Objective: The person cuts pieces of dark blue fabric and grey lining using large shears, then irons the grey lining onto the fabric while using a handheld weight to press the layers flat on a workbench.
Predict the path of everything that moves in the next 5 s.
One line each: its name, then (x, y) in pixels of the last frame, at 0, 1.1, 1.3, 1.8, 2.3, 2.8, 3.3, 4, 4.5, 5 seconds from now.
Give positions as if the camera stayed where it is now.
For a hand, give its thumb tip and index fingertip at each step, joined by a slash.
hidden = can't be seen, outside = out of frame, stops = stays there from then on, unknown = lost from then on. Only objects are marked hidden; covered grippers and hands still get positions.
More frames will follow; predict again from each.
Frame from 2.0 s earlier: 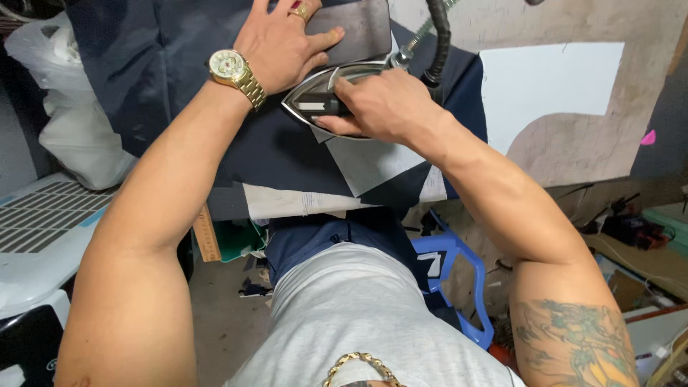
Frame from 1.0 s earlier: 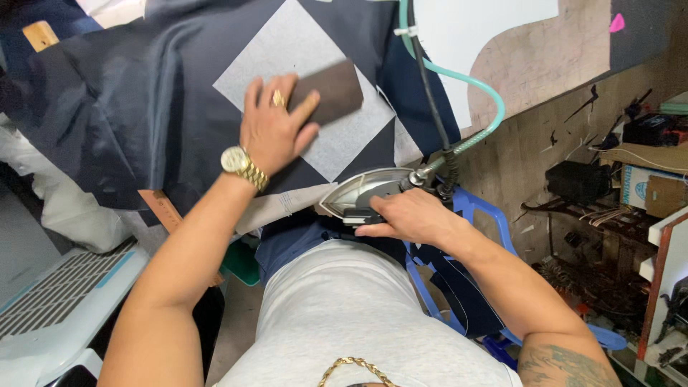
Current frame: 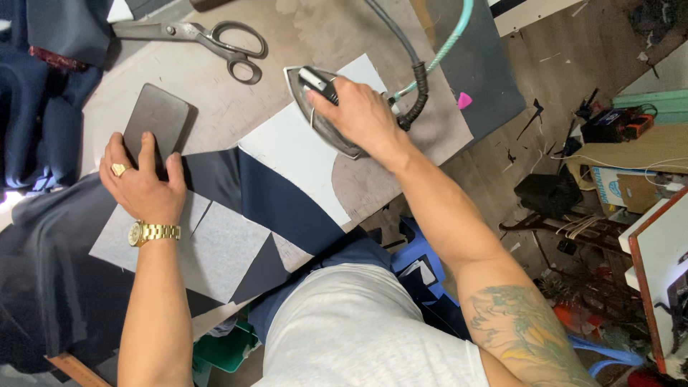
steam iron: (331, 110) (372, 76) (361, 89) stops
flat rectangular metal weight: (158, 127) (169, 83) (144, 95) stops
large tailor's shears: (199, 38) (199, 38) (199, 38) (223, 87) (266, 304) (240, 306) (245, 296) (217, 296) (216, 302) (234, 305)
large dark blue fabric sheet: (70, 263) (70, 263) (70, 263) (38, 290) (47, 314) (72, 339) (72, 339) (72, 339) (72, 339) (58, 342)
grey lining rectangle: (134, 234) (134, 234) (134, 234) (139, 227) (124, 245) (141, 258) stops
grey lining rectangle: (224, 253) (224, 253) (224, 253) (206, 260) (197, 271) (192, 270) (192, 270) (192, 270) (192, 270) (202, 289)
left hand: (172, 156)/(150, 135) (168, 116)/(153, 83) (99, 165)/(77, 140) (132, 290)/(99, 277) (163, 299)/(137, 288) (174, 296)/(155, 287) (171, 299)/(153, 288) (171, 299)/(153, 289) (171, 299)/(153, 290) (168, 313)/(153, 301)
right hand: (310, 95)/(324, 98) (361, 45)/(383, 18) (270, 82)/(262, 73) (271, 82)/(259, 78) (321, 309)/(328, 302) (294, 309)/(315, 303) (293, 306)/(304, 296) (268, 305)/(288, 290) (279, 298)/(289, 289) (294, 300)/(313, 295)

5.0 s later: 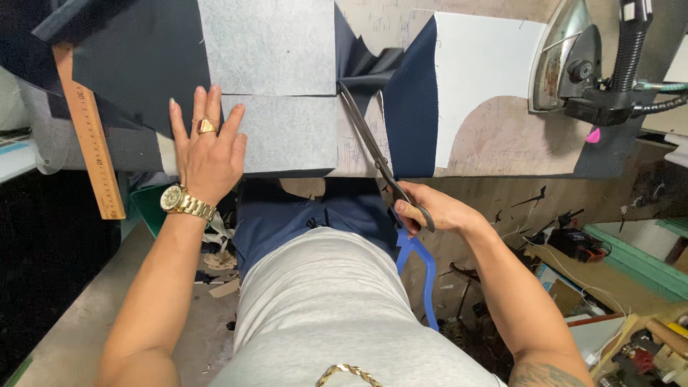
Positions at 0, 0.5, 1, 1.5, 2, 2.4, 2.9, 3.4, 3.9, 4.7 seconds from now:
large tailor's shears: (382, 163) (376, 126) (359, 113) (353, 116) (347, 115) (331, 115) (307, 110) (290, 109) (275, 106) (318, 232)
large dark blue fabric sheet: (134, 65) (170, 141) stops
grey lining rectangle: (269, 45) (259, 67) stops
grey lining rectangle: (282, 133) (257, 131) stops
left hand: (243, 130)/(242, 106) (276, 152)/(246, 140) (276, 153)/(248, 140) (280, 156)/(249, 142) (280, 156)/(248, 141) (280, 155)/(247, 141) (279, 154)/(247, 141) (280, 154)/(246, 142) (281, 154)/(246, 140) (225, 128)/(228, 100)
right hand: (392, 203)/(393, 211) (416, 157)/(422, 150) (402, 145)/(408, 129) (400, 150)/(395, 133) (393, 148)/(389, 133) (368, 152)/(380, 130) (343, 148)/(355, 126) (329, 148)/(341, 124) (318, 130)/(335, 116) (334, 272)/(329, 264)

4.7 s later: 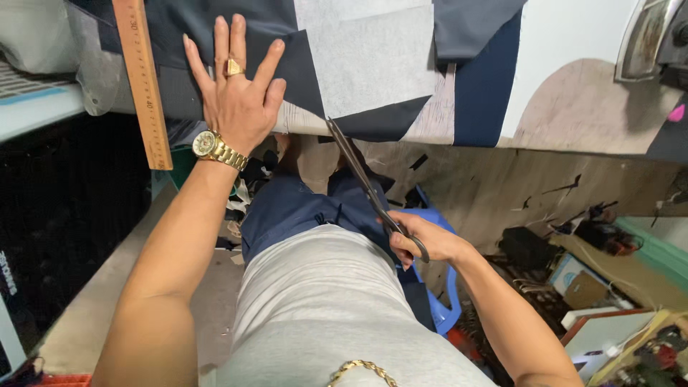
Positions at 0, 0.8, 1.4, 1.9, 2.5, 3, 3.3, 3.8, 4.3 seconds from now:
large tailor's shears: (373, 196) (334, 169) (330, 142) (383, 170) (414, 200) (391, 163) (387, 162) (390, 157) (386, 130)
grey lining rectangle: (371, 65) (371, 65) (371, 65) (375, 77) (343, 62) (356, 72) stops
left hand: (278, 76)/(285, 41) (298, 88)/(292, 53) (295, 88)/(291, 54) (344, 106)/(361, 79) (339, 104)/(335, 76) stops
right hand: (387, 239)/(377, 232) (326, 215)/(330, 204) (325, 192)/(328, 183) (372, 215)/(374, 208) (420, 249)/(414, 242) (386, 214)/(382, 196) (378, 213)/(380, 193) (384, 210)/(384, 203) (371, 173)/(380, 172)

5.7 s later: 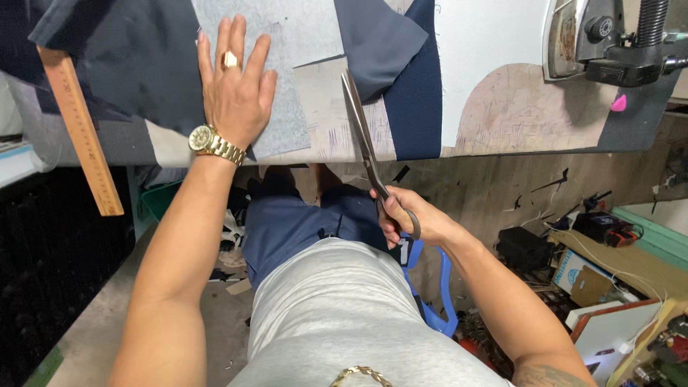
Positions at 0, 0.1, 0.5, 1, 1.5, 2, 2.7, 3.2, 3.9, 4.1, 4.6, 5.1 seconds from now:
large tailor's shears: (370, 163) (369, 154) (355, 108) (353, 92) (363, 72) (435, 98) (439, 58) (422, 94) (379, 101) (380, 101) (366, 101) (344, 93)
large dark blue fabric sheet: (140, 59) (140, 59) (140, 59) (140, 59) (140, 59) (140, 59) (140, 59) (180, 85) (173, 130) stops
grey lining rectangle: (285, 27) (285, 27) (285, 27) (285, 27) (285, 27) (285, 27) (285, 27) (253, 112) stops
grey lining rectangle: (279, 118) (279, 118) (279, 118) (279, 118) (279, 118) (279, 118) outside outside stops
dark blue fabric offcut: (382, 45) (382, 45) (382, 45) (382, 45) (382, 45) (345, 212) hidden hidden hidden hidden hidden hidden
left hand: (272, 71)/(268, 38) (274, 70)/(270, 40) (273, 69)/(268, 37) (272, 68)/(268, 36) (274, 68)/(285, 26) (356, 155)/(361, 133) outside (296, 130)/(275, 115) stops
right hand: (385, 199)/(369, 204) (379, 186)/(365, 192) (347, 150)/(360, 160) (347, 141)/(353, 146) (346, 126)/(359, 128) (409, 158)/(412, 137) (439, 125)/(428, 108) (460, 123)/(457, 122) (419, 143)/(411, 121) (419, 141)/(412, 118) (408, 137)/(410, 128) (380, 135)/(381, 118)

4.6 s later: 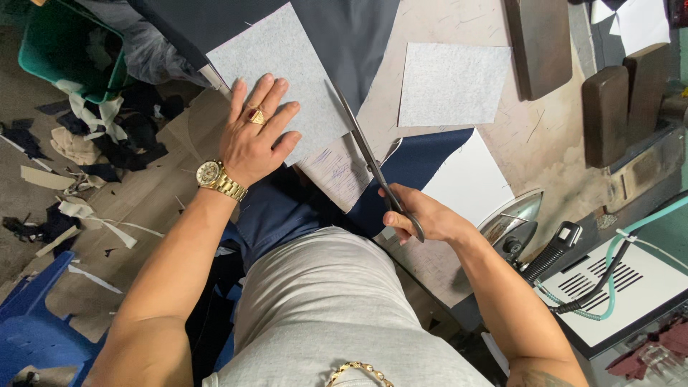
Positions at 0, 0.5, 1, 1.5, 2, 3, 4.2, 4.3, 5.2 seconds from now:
large tailor's shears: (372, 163) (360, 141) (346, 117) (384, 131) (306, 212) (228, 150) (251, 113) (254, 108) (282, 224)
large dark blue fabric sheet: (215, 22) (215, 22) (215, 22) (215, 22) outside outside stops
grey lining rectangle: (282, 81) (282, 81) (282, 81) (280, 72) (353, 95) (333, 104) (333, 104) (333, 104) (348, 105)
left hand: (302, 129)/(300, 103) (303, 132)/(299, 100) (300, 130)/(297, 100) (312, 122)/(310, 93) (263, 54)/(284, 28) (253, 70)/(284, 50) (277, 41)/(316, 17) (279, 40)/(316, 16) (307, 115)/(332, 106)
right hand: (379, 218)/(379, 209) (359, 196)/(365, 182) (340, 171)/(348, 151) (386, 194)/(383, 186) (299, 263)/(300, 259) (174, 184)/(195, 174) (203, 149)/(210, 145) (205, 141)/(212, 139) (242, 250)/(247, 241)

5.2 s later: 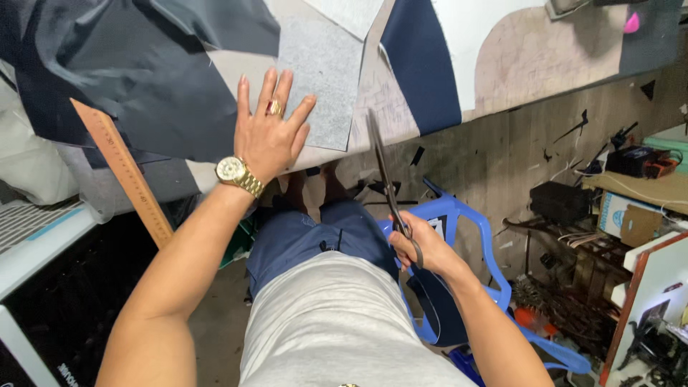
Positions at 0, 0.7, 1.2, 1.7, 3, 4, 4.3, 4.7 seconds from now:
large tailor's shears: (389, 191) (376, 188) (371, 182) (361, 151) (408, 153) (450, 180) (480, 69) outside
grey lining rectangle: (317, 81) (306, 90) (268, 68) stops
grey lining rectangle: (349, 13) (349, 13) (349, 13) (349, 13) (349, 13) (349, 13) outside (322, 28)
left hand: (308, 121)/(312, 96) (310, 130)/(300, 101) (312, 129)/(301, 101) (310, 129)/(298, 101) (354, 115)/(349, 72) (361, 107)/(361, 104) outside (301, 69)/(258, 56)
right hand: (387, 233)/(385, 224) (377, 236)/(378, 219) (370, 226)/(372, 220) (356, 202)/(359, 193) (417, 208)/(397, 195) (431, 216)/(435, 204) (458, 116)/(474, 123) outside

